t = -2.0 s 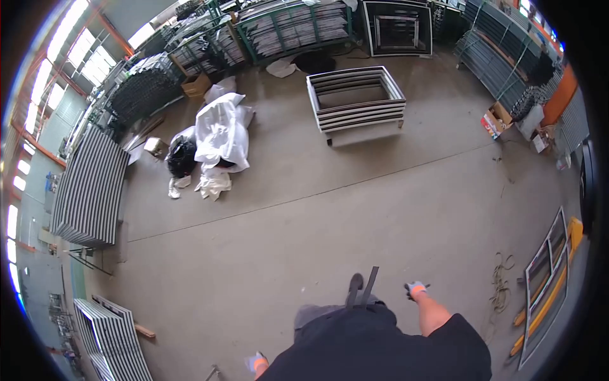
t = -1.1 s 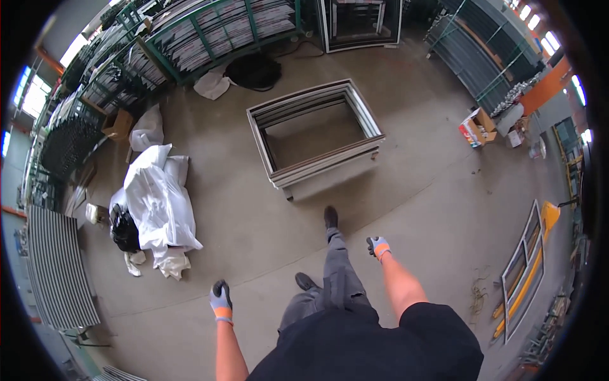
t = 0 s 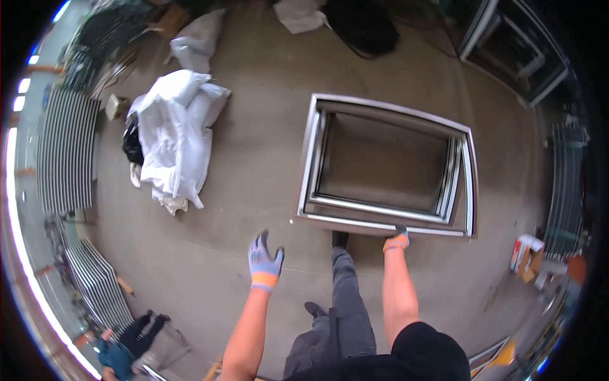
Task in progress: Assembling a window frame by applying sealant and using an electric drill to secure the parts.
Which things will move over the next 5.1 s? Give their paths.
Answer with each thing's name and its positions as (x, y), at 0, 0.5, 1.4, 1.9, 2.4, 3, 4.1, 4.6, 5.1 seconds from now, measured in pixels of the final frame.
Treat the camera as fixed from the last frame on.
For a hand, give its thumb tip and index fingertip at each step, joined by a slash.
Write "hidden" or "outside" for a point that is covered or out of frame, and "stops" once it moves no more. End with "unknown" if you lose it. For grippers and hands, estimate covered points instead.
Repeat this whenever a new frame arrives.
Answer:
small brown window sash frame: (388, 165) (294, 274) outside outside outside outside outside outside outside
left hand: (279, 251)/(263, 236) (260, 321)/(258, 315) outside outside outside outside outside outside outside
right hand: (399, 222)/(396, 223) (372, 270)/(365, 269) (259, 380)/(258, 380) outside outside outside outside outside outside

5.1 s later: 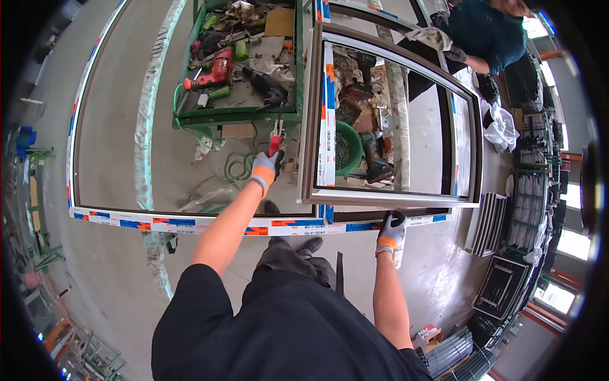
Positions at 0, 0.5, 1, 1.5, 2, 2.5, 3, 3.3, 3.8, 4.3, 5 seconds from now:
caulking gun with red handle: (277, 138) (341, 231) (441, 306) (451, 319) (479, 286) (487, 271) (491, 264) (494, 261) (498, 257) stops
left hand: (283, 152)/(278, 160) (356, 282)/(354, 267) (404, 303)/(406, 297) (461, 286)/(463, 274) (476, 246)/(474, 250) (484, 238)/(478, 240) (485, 232)/(482, 235) (486, 229)/(483, 233) stops
right hand: (392, 216)/(397, 215) (365, 282)/(363, 257) (429, 342)/(432, 321) (429, 351)/(432, 333) (464, 326)/(464, 313) (475, 307)/(473, 300) (483, 301)/(477, 296) (487, 297)/(482, 292) (492, 295)/(490, 289) stops

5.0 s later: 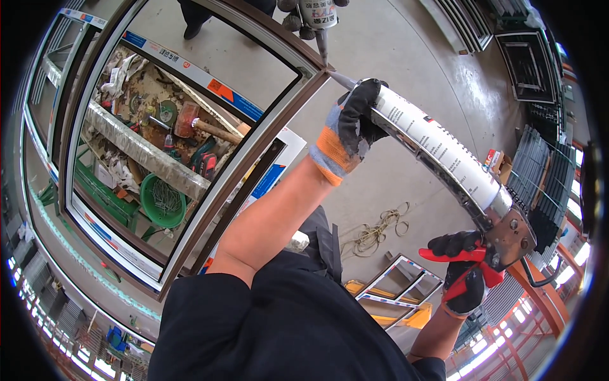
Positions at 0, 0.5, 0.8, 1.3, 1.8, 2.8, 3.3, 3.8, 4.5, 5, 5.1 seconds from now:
caulking gun with red handle: (445, 165) (443, 169) (439, 174) (427, 187) (410, 208) (358, 266) (331, 287) (297, 314) (261, 333) (240, 344) (235, 347)
left hand: (364, 83)/(384, 86) (359, 86)/(379, 88) (355, 92)/(375, 92) (344, 103)/(367, 104) (326, 122)/(349, 122) (282, 178)/(305, 174) (257, 202)/(285, 194) (230, 233)/(253, 230) (205, 263)/(219, 260) (191, 282)/(210, 276) (191, 286)/(205, 282)
right hand: (471, 274)/(480, 238) (473, 276)/(468, 249) (465, 283)/(472, 248) (456, 295)/(462, 263) (432, 314)/(449, 277) (369, 350)/(402, 317) (347, 362)/(373, 330) (315, 374)/(329, 353) outside/(295, 367) outside/(280, 376) outside/(270, 380)

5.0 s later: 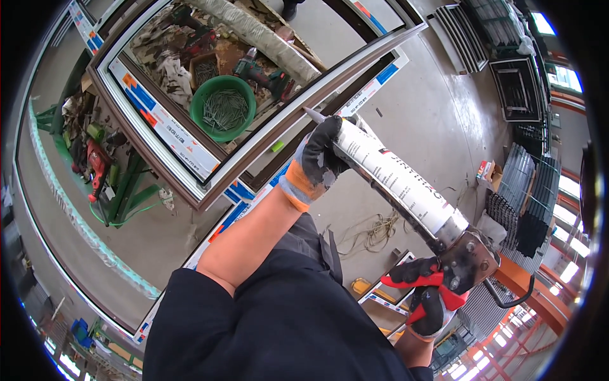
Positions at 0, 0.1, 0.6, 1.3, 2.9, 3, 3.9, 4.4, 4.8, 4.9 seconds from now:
caulking gun with red handle: (409, 193) (401, 201) (363, 237) (318, 276) (272, 308) (275, 310) (295, 312) (285, 308) (300, 307) (305, 305)
left hand: (328, 120)/(351, 120) (322, 129)/(344, 126) (291, 159)/(314, 153) (248, 193)/(277, 187) (187, 274)/(202, 254) (190, 278)/(205, 257) (221, 275)/(234, 253) (217, 276)/(227, 256) (231, 281)/(241, 263) (235, 283)/(244, 263)
right hand: (430, 290)/(453, 244) (420, 302)/(442, 262) (377, 337)/(401, 302) (332, 363)/(348, 337) (321, 354)/(329, 320) (324, 353)/(331, 320) (343, 355)/(358, 338) (338, 357)/(348, 340) (352, 341)/(357, 336) (357, 336)/(362, 332)

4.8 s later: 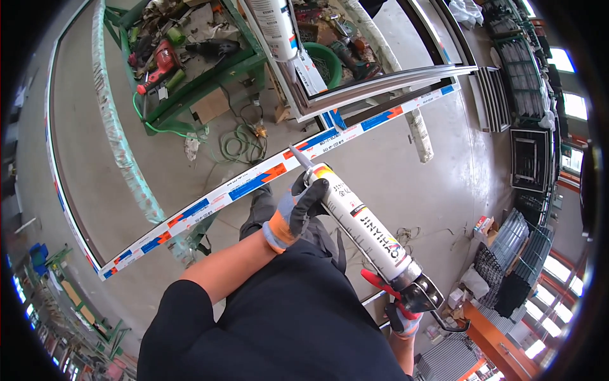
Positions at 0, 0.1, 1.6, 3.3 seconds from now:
caulking gun with red handle: (371, 236) (373, 236) (403, 241) (295, 183)
left hand: (322, 181)/(329, 172) (326, 183)/(332, 173) (389, 215)/(383, 204) (307, 222)/(307, 205)
right hand: (401, 294)/(401, 295) (402, 294)/(402, 295) (422, 301)/(431, 272) (328, 242)/(327, 227)

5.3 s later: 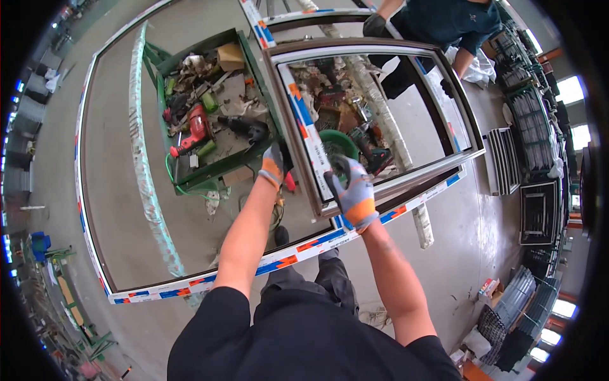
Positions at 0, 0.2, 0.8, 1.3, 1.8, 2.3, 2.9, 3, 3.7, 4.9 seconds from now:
small brown window sash frame: (371, 116) (375, 117) (412, 100) hidden (537, 197) (463, 157) (399, 117) (391, 115) (369, 108) (362, 109)
left hand: (278, 141)/(287, 136) (274, 145)/(284, 137) (250, 178)/(262, 167) (269, 316)/(309, 183) (455, 240)/(475, 216) (419, 221)/(421, 200) (420, 216)/(413, 199) (417, 218)/(413, 199) (412, 206)/(406, 188) (407, 199)/(397, 194)
right hand: (331, 174)/(339, 158) (344, 184)/(349, 170) (464, 205)/(461, 200) (429, 248)/(428, 247) (440, 261)/(438, 260) (456, 249)/(454, 249) (470, 222)/(469, 218) (476, 215)/(478, 208) (440, 170)/(441, 159) (387, 151)/(390, 151)

